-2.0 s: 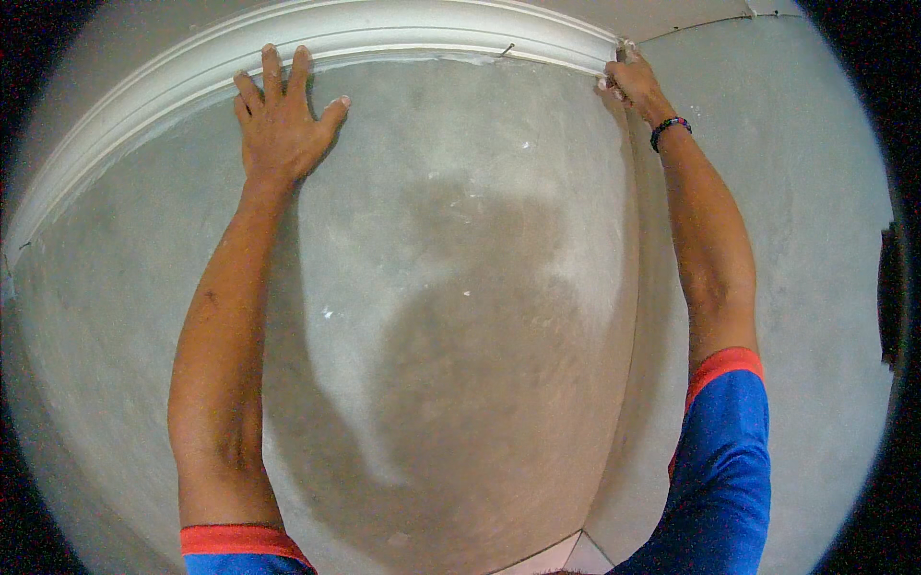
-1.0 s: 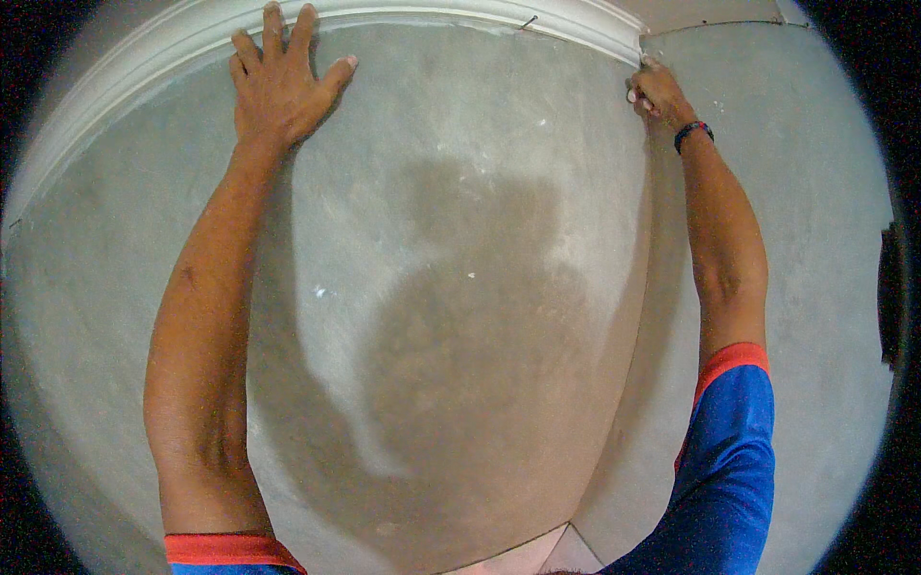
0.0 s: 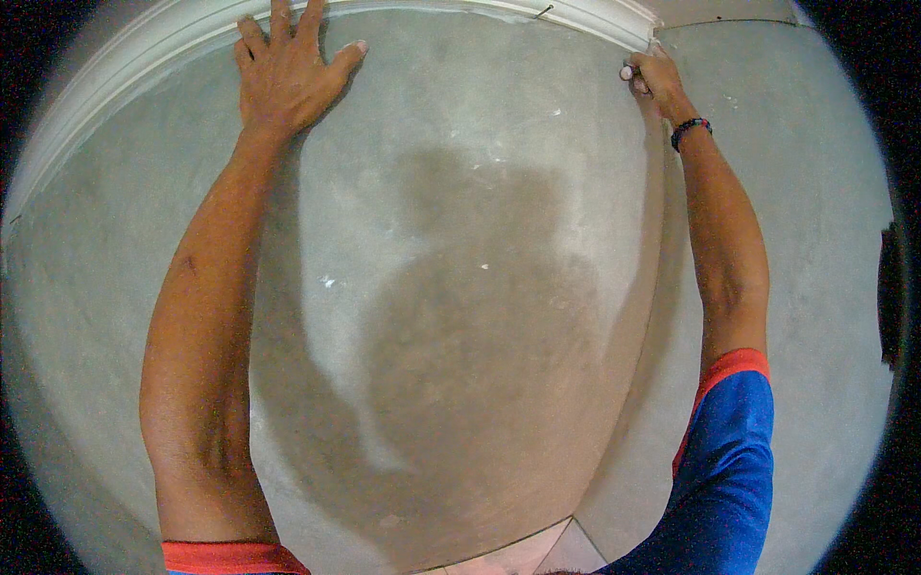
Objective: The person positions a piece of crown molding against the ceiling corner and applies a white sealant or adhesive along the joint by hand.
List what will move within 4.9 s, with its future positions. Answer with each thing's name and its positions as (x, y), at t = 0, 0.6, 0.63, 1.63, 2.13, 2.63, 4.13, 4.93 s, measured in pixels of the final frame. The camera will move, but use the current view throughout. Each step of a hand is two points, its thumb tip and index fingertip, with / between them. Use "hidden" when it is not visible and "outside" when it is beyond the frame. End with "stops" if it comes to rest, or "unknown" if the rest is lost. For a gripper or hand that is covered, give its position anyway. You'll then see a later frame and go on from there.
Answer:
white crown molding: hidden hidden hidden (258, 7) (123, 79) (92, 113) (195, 47) (219, 34)
right hand: (629, 56)/(629, 59) (637, 48)/(629, 48) (630, 46)/(626, 40) (566, 8)/outside (551, 2)/outside (566, 1)/outside (537, 43)/(559, 46) (586, 58)/(546, 17)

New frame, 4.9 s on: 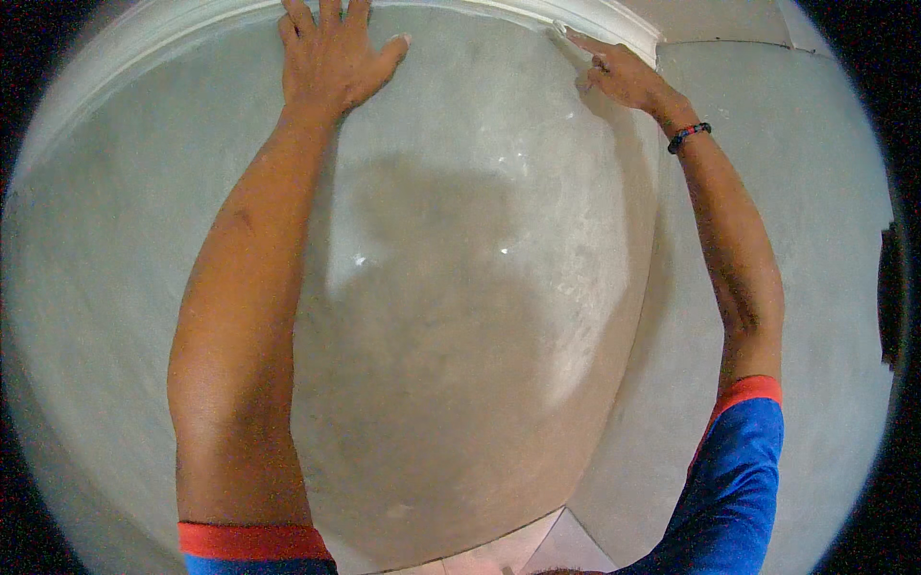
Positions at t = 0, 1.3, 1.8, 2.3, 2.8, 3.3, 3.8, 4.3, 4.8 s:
white crown molding: (259, 6) (584, 32) (584, 81) (584, 75) (560, 58) (535, 42) (617, 48) (592, 31) outside
thin metal nail: hidden hidden hidden hidden hidden hidden (667, 112) (623, 99) (522, 65)
right hand: (589, 71)/(558, 31) (645, 76)/(623, 57) (581, 37)/(578, 33) (581, 38)/(570, 26) (607, 77)/(600, 51) (573, 26)/(550, 6) (662, 87)/(655, 99) (618, 87)/(632, 98) (518, 56)/(534, 55)

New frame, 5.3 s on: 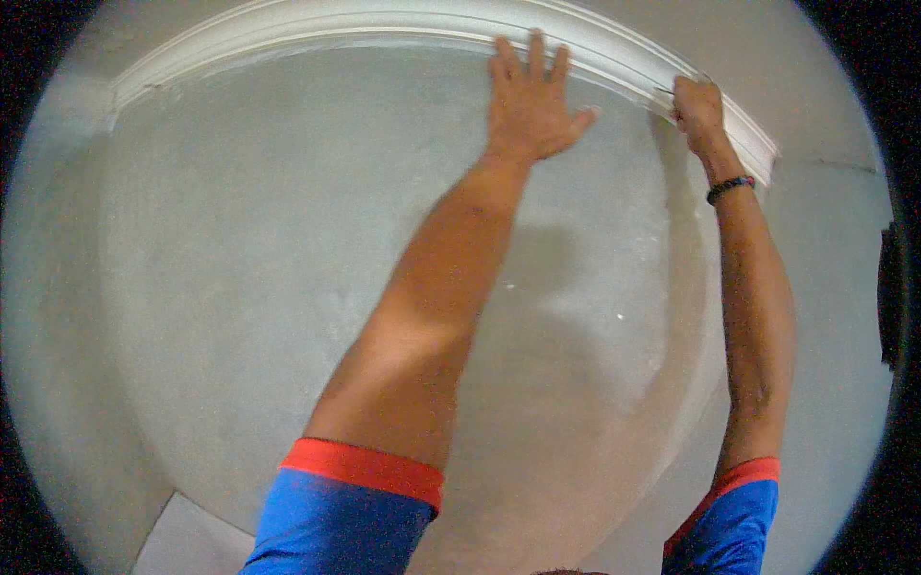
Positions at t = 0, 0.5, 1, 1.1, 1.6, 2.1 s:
white crown molding: (497, 20) (468, 20) (409, 10) (391, 24) (433, 25) hidden
thin metal nail: (665, 91) (588, 71) (467, 54) (436, 54) hidden hidden
left hand: (586, 110)/(553, 43) (593, 115)/(561, 50) (583, 108)/(543, 39) (567, 110)/(527, 39) (541, 92)/(508, 23) (544, 97)/(506, 31)
right hand: (658, 83)/(662, 94) (603, 57)/(604, 68) (459, 22)/outside (448, 19)/outside (717, 129)/(712, 94) (713, 279)/(709, 236)

